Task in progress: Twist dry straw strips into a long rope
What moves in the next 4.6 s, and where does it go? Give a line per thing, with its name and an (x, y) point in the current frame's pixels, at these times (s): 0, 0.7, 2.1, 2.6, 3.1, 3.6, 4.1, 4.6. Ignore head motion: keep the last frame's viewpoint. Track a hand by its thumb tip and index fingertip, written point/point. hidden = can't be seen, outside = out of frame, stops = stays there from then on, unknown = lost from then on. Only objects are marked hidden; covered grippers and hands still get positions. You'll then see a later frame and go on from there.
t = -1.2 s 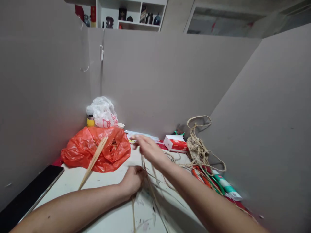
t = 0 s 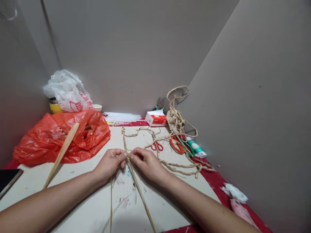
left hand: (129, 153)/(126, 163) (132, 155)/(129, 160) (132, 156)/(128, 155) (132, 155)/(128, 155) (131, 153)/(128, 156) (127, 160)/(129, 164) (125, 160)/(129, 156) (131, 161)/(130, 163)
right hand: (132, 156)/(131, 159) (134, 158)/(135, 164) (125, 153)/(128, 163) (127, 156)/(132, 166) (127, 157)/(124, 164) (127, 158)/(132, 165) (127, 160)/(131, 165) (128, 162)/(129, 168)

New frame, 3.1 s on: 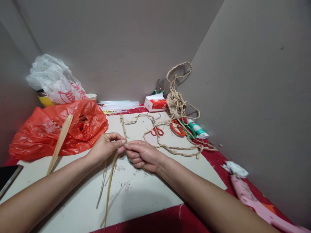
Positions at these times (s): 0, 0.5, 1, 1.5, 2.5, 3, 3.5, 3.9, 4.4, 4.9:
left hand: (128, 141)/(125, 145) (124, 148)/(127, 152) (123, 148)/(127, 144) (128, 149)/(128, 151) (131, 148)/(126, 153) (130, 149)/(126, 154) (130, 147)/(125, 152) (131, 145)/(126, 151) (131, 152)/(131, 160) (130, 160)/(132, 160)
right hand: (124, 145)/(121, 152) (124, 146)/(130, 153) (124, 149)/(129, 153) (126, 150)/(127, 156) (132, 153)/(132, 162) (133, 153)/(137, 162) (127, 171)/(136, 182) (127, 144)/(131, 155) (128, 151)/(129, 158) (126, 153)/(131, 159)

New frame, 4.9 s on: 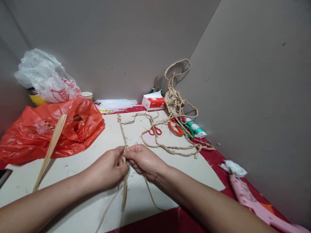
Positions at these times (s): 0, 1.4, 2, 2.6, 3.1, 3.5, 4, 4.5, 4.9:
left hand: (127, 162)/(129, 162) (126, 154)/(124, 161) (130, 155)/(125, 159) (129, 156)/(126, 163) (122, 158)/(119, 169) (124, 195)/(124, 197) (125, 148)/(125, 159) (127, 152)/(125, 161) (128, 153)/(125, 161)
right hand: (122, 154)/(128, 160) (130, 156)/(133, 165) (126, 178)/(137, 188) (122, 153)/(130, 165) (125, 154)/(128, 163) (122, 156)/(123, 163) (125, 156)/(128, 161) (129, 157)/(129, 165) (132, 156)/(137, 163)

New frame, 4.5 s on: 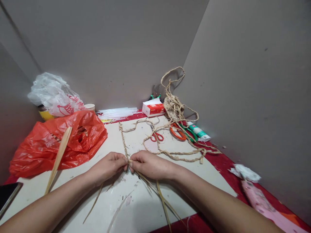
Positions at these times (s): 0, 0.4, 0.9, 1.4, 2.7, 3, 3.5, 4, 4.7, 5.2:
right hand: (132, 166)/(132, 174) (134, 165)/(140, 172) (132, 183)/(135, 190) (128, 156)/(131, 170) (128, 167)/(129, 172) (129, 166)/(131, 171) (132, 169)/(132, 176) (135, 173)/(138, 182) (131, 151)/(135, 161) (127, 163)/(135, 172)

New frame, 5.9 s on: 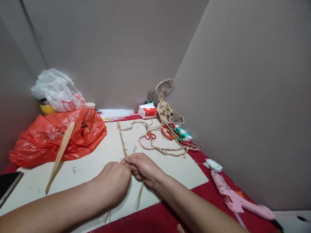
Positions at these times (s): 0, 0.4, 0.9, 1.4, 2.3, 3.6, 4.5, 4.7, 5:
braided straw rope with loose ends: (125, 153) (131, 150) (131, 151) (132, 152) (130, 157) stops
left hand: (130, 185)/(127, 184) (126, 148)/(126, 152) (132, 155)/(131, 162) (138, 157)/(130, 164) (134, 164)/(129, 167) (132, 175)/(131, 171) (131, 162)/(129, 169) stops
right hand: (125, 160)/(128, 165) (132, 155)/(132, 160) (132, 157)/(132, 164) (138, 158)/(137, 164) (139, 150)/(142, 159) (131, 162)/(137, 167) (133, 164)/(134, 170) stops

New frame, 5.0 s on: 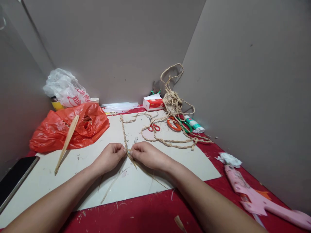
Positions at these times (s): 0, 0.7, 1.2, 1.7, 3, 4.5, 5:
right hand: (132, 153)/(133, 159) (123, 164)/(133, 173) (127, 149)/(130, 157) (130, 152)/(133, 159) (128, 155)/(128, 162) (66, 129)/(66, 130) (59, 121)/(60, 123)

